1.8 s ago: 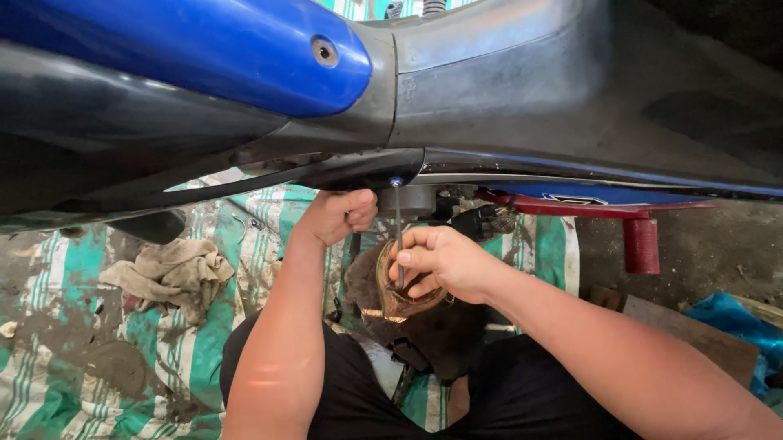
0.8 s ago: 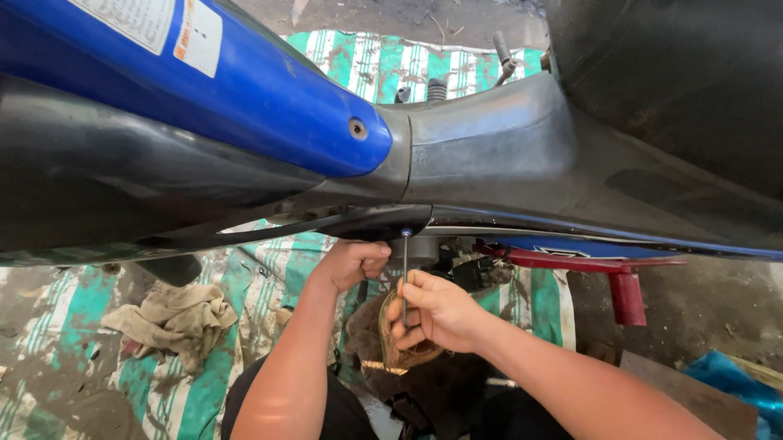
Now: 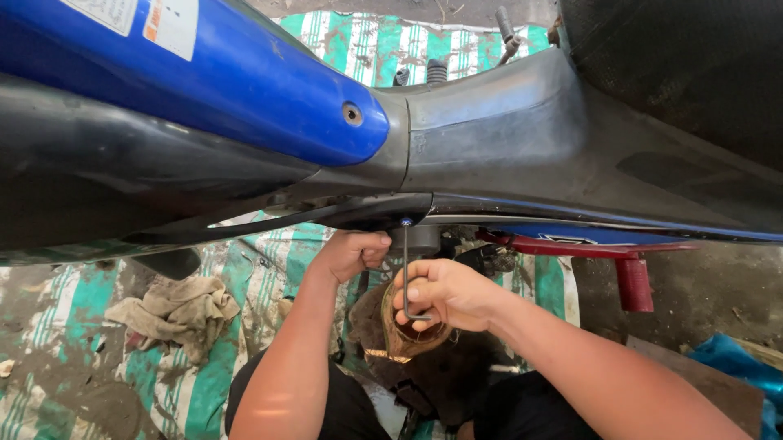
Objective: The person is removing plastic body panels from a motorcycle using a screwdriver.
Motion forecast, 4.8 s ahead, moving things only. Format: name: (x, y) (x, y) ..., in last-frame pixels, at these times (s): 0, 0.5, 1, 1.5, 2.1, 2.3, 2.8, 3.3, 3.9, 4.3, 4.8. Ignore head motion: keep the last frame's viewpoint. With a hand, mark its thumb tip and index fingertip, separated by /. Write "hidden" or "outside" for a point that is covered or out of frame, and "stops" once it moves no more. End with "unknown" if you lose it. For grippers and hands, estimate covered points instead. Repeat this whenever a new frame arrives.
right hand: (406, 295)/(394, 285) (405, 290)/(396, 280) (402, 284)/(398, 284) stops

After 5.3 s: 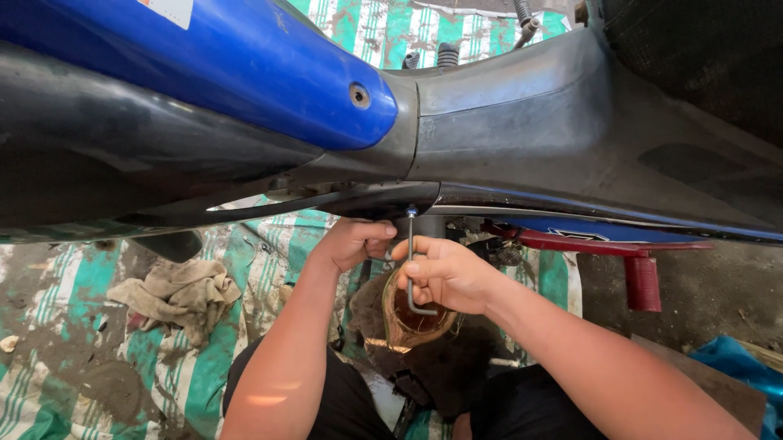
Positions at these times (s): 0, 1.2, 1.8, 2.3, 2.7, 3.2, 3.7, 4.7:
right hand: (403, 268)/(396, 258) (404, 266)/(398, 263) (402, 270)/(395, 267) (406, 269)/(398, 261) (398, 268)/(403, 268) stops

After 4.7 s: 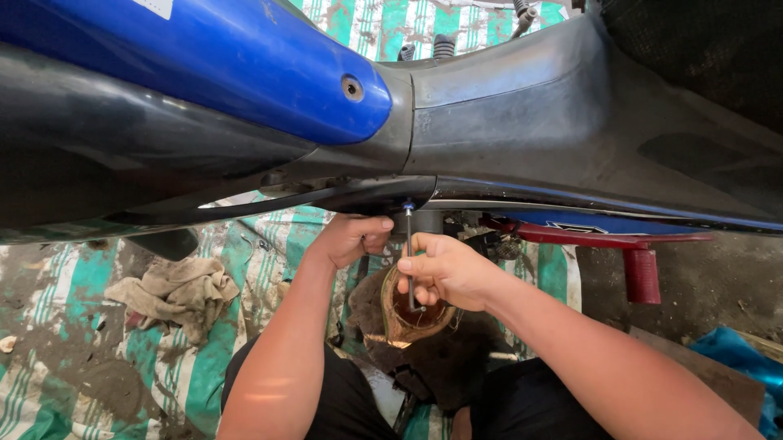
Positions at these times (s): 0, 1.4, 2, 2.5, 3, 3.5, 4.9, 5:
metal L-shaped hex key: (410, 263) (411, 262) (407, 264) (412, 280) hidden hidden hidden hidden
small blue-headed bolt: (407, 208) (408, 207) (407, 207) (408, 208) hidden hidden (415, 274) (417, 266)
left hand: (393, 225)/(373, 234) (391, 222)/(375, 230) (392, 218)/(375, 231) (393, 213)/(369, 232) (385, 204)/(369, 233) (384, 203)/(369, 237) (328, 276)/(323, 276) (341, 270)/(342, 267)
right hand: (397, 263)/(403, 264) (400, 255)/(407, 256) (402, 257)/(401, 255) (402, 264)/(409, 265) (420, 217)/(402, 208) (418, 216)/(405, 219) (412, 273)/(404, 269) (416, 269)/(404, 259)

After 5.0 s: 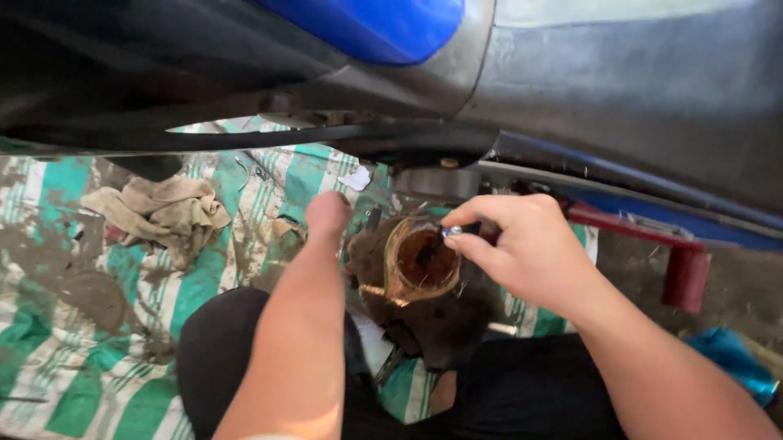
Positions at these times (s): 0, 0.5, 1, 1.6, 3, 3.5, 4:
metal L-shaped hex key: hidden (555, 218) (594, 228) (656, 217) hidden hidden (610, 371)
small blue-headed bolt: (451, 231) (495, 234) (522, 238) (572, 225) hidden hidden hidden
left hand: (348, 211)/(348, 208) (361, 216)/(362, 219) (365, 224)/(365, 224) (353, 268)/(353, 273) (503, 211)/(477, 249) unknown
right hand: (455, 238)/(443, 223) (490, 237)/(488, 230) (516, 240)/(513, 233) (574, 230)/(567, 227) (481, 334)/(502, 325) unknown

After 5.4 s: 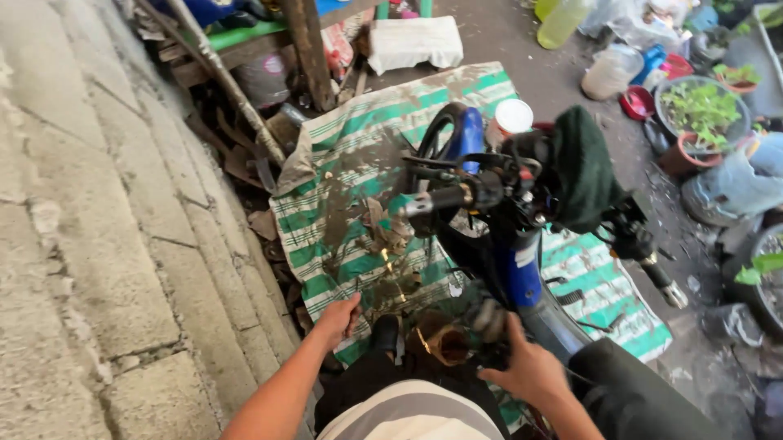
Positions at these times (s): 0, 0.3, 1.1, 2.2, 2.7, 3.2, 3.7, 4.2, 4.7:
black wire luggage rack: (492, 328) (367, 297) (269, 154) (303, 99) (236, 27) outside outside outside outside
left hand: (359, 294)/(355, 316) (280, 239)/(297, 243) (177, 148)/(180, 146) (267, 116)/(264, 118) (236, 25)/(236, 29) outside outside (238, 16)/(245, 14) (351, 49)/(336, 53)
right hand: (481, 374)/(510, 308) (353, 337)/(362, 271) (241, 177)/(262, 144) (327, 84)/(309, 63) (365, 133)/(364, 139) (371, 138)/(370, 137) (378, 166)/(378, 166) (380, 146)/(383, 144) (419, 86)/(409, 92)

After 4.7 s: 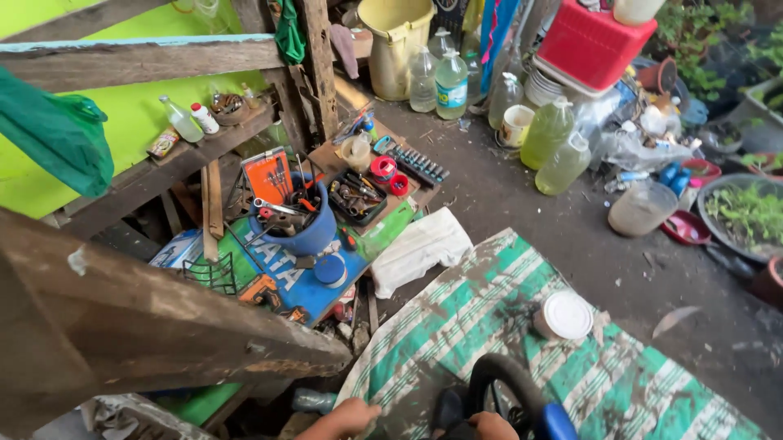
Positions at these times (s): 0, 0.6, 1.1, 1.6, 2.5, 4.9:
small blue-headed bolt: hidden hidden hidden (398, 219) (409, 200) hidden
left hand: (382, 405)/(365, 420) (408, 288)/(406, 304) (388, 234)/(394, 235) (394, 206)/(401, 207) (398, 189)/(400, 193) (65, 176)/(89, 199)
right hand: (484, 420)/(469, 416) (485, 368)/(478, 374) (486, 288)/(481, 292) (476, 244)/(477, 248) (504, 200)/(505, 207) unknown

